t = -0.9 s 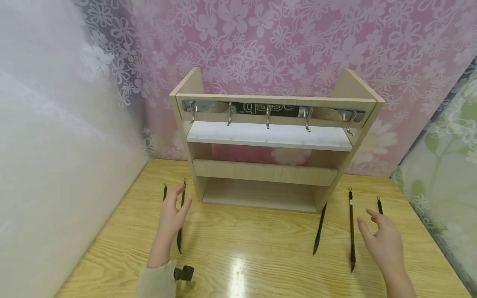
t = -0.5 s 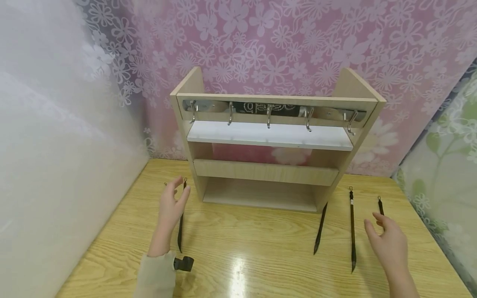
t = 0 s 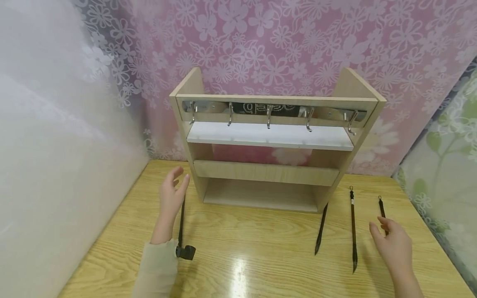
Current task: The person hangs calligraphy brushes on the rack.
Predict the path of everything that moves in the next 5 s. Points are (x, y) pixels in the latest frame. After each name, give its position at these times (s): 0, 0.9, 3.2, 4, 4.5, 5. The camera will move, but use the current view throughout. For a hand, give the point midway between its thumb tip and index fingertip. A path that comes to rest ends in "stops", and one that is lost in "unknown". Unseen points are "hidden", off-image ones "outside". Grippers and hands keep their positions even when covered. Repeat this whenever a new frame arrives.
black calligraphy brush: (384, 214) (384, 214) (387, 237) (372, 218) (364, 205) (359, 195)
left hand: (191, 171) (195, 149) stops
right hand: (378, 220) (391, 227) (393, 236) (383, 220) (376, 214) (372, 210)

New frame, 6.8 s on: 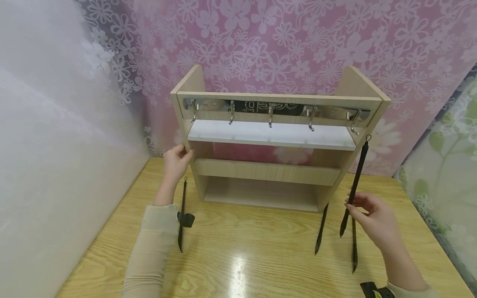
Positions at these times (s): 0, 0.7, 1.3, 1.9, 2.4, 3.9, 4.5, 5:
black calligraphy brush: (353, 190) (345, 185) (344, 185) (343, 185) (341, 183) (336, 175) (336, 175) (333, 170)
right hand: (351, 201) (344, 198) (343, 198) (342, 197) (340, 195) (334, 185) stops

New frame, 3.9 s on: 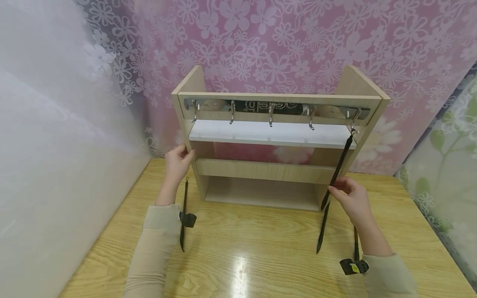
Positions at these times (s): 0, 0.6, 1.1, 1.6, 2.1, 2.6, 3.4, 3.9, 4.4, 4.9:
right hand: (334, 184) (335, 185) (336, 186) (339, 190) (345, 196) (349, 202) (354, 210) (359, 214) (361, 218) (360, 220)

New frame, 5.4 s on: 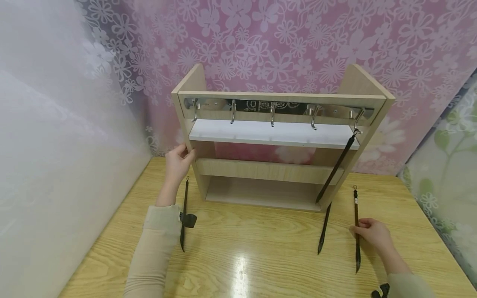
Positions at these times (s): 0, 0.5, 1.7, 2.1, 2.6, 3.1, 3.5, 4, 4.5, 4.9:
brown calligraphy brush with white label: (357, 229) (357, 230) (360, 229) (360, 228) (360, 227) (362, 222) (362, 217) (364, 215) (360, 211) (357, 206)
right hand: (359, 223) (361, 225) (364, 225) (364, 224) (365, 224) (366, 220) (365, 217) (362, 215) (358, 213) (353, 213)

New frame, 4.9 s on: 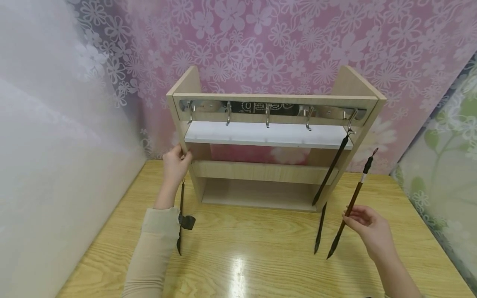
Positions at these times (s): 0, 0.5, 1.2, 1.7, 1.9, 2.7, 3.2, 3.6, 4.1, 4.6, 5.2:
brown calligraphy brush with white label: (351, 205) (338, 200) (316, 191) (306, 189) (304, 189) (300, 186) (298, 180) (297, 175) (296, 172) stops
right hand: (347, 212) (336, 210) (318, 201) (307, 200) (306, 198) (302, 194) (300, 189) (297, 184) (297, 181) (297, 181) (300, 185)

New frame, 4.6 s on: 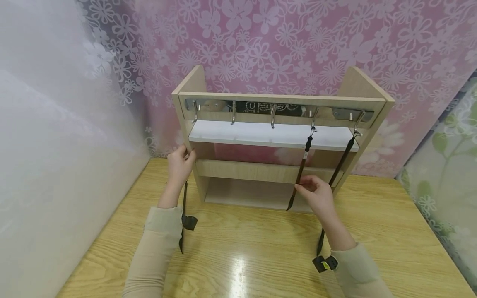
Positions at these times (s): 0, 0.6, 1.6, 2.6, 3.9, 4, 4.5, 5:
right hand: (301, 182) (304, 187) (313, 198) (324, 205) (331, 212) stops

